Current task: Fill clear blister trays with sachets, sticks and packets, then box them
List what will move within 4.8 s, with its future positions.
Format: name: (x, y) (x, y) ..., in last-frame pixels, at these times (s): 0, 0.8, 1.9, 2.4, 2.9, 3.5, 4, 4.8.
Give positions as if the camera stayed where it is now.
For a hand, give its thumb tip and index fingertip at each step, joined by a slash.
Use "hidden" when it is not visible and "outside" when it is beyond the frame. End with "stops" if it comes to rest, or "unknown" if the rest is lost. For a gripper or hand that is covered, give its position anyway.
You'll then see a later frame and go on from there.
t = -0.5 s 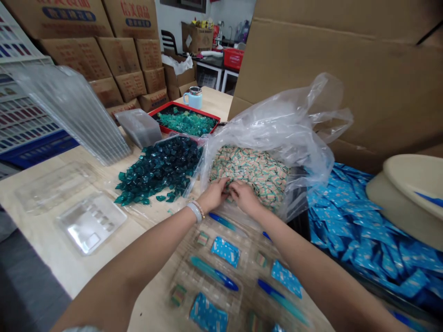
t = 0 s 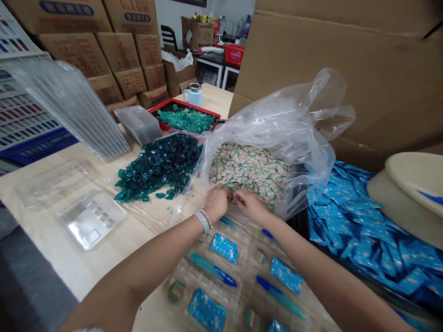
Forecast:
small stack of beige-green packets: (231, 196) (230, 196) (231, 198) (232, 199) (215, 189) (217, 185) (224, 190) (236, 197)
left hand: (227, 197)/(229, 197) (227, 198)/(230, 198) (227, 200)/(235, 202) (230, 204)/(232, 204) (213, 196)/(214, 197) (212, 195)/(213, 195) (226, 185)/(223, 183) (231, 200)/(237, 197)
right hand: (239, 201)/(234, 203) (237, 205)/(231, 202) (236, 204)/(231, 200) (235, 203)/(233, 204) (227, 188)/(222, 186) (223, 186)/(219, 189) (237, 202)/(235, 201) (240, 206)/(237, 206)

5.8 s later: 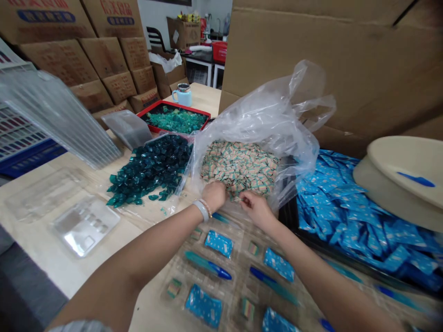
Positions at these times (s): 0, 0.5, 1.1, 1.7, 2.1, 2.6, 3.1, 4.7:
left hand: (226, 192)/(223, 192) (230, 195)/(231, 196) (229, 193)/(226, 192) (229, 192)/(232, 192) (226, 200)/(226, 200) (225, 200)/(225, 199) (216, 187)/(222, 182) (205, 189)/(206, 187)
right hand: (243, 202)/(240, 203) (238, 203)/(234, 202) (237, 206)/(231, 206) (236, 195)/(235, 193) (232, 201)/(227, 199) (230, 202)/(227, 199) (228, 202)/(224, 197) (227, 202)/(224, 201)

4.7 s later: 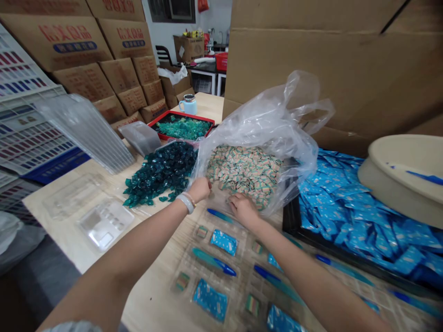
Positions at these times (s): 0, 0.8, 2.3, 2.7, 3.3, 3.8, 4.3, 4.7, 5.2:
small stack of beige-green packets: hidden hidden (325, 282) (330, 288) outside outside stops
left hand: (210, 191)/(211, 189) (214, 197)/(216, 194) (337, 300)/(335, 295) (354, 306)/(341, 294) outside outside outside outside (341, 310)/(337, 314)

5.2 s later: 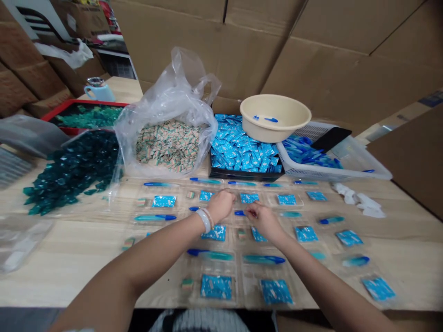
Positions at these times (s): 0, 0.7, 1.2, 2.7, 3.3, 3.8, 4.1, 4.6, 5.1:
small stack of beige-green packets: hidden hidden hidden hidden (159, 161) (163, 170) stops
left hand: (234, 204)/(235, 208) (232, 195)/(231, 197) (197, 161)/(202, 167) (154, 163)/(155, 164) (155, 163)/(156, 161) (157, 173)/(163, 170) stops
right hand: (249, 212)/(246, 216) (240, 197)/(237, 201) (212, 167)/(210, 170) (161, 163)/(162, 160) (164, 162)/(161, 163) (167, 174)/(163, 172) (168, 174)/(164, 173) (168, 171)/(165, 173) (167, 170)/(163, 172)

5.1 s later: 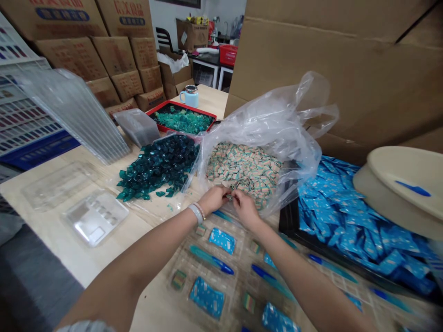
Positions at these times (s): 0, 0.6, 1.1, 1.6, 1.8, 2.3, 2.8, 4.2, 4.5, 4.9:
small stack of beige-green packets: (229, 196) (230, 196) (231, 196) (234, 195) (235, 195) (234, 195) (233, 191) (239, 188) (241, 190) (234, 197)
left hand: (227, 199)/(232, 198) (229, 199)/(235, 198) (228, 200)/(233, 200) (234, 200)/(235, 200) (236, 198)/(239, 194) (234, 198)/(238, 194) (236, 193)/(235, 191) (222, 192)/(229, 182) (226, 191)/(230, 186) (237, 193)/(237, 194)
right hand: (235, 199)/(230, 199) (236, 199)/(231, 201) (235, 199)/(232, 201) (237, 199)/(236, 200) (237, 197)/(237, 197) (236, 197)/(238, 197) (236, 195)/(240, 195) (240, 196)/(237, 195) (239, 192)/(241, 195) (235, 196)/(239, 199)

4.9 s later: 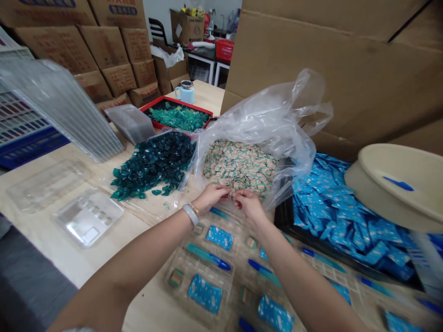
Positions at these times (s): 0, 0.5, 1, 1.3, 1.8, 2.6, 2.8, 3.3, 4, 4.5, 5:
small stack of beige-green packets: (231, 195) (233, 193) (233, 190) (228, 193) (320, 238) (387, 311) (389, 314) (384, 314) hidden hidden hidden
left hand: (234, 191)/(234, 192) (235, 192)/(232, 192) (236, 189)/(233, 189) (233, 195)/(232, 193) (225, 179)/(220, 174) (372, 294)/(378, 280) (377, 297)/(381, 285) (350, 270)/(351, 263) (230, 186)/(231, 185) (234, 182)/(234, 181) (233, 184)/(234, 185)
right hand: (232, 193)/(236, 196) (235, 194)/(237, 194) (233, 191)/(230, 188) (230, 194)/(227, 191) (315, 242)/(308, 232) (398, 323)/(385, 317) (397, 322)/(388, 321) (398, 321)/(387, 322) (308, 223)/(303, 231) (248, 184)/(242, 182) (243, 186)/(244, 187)

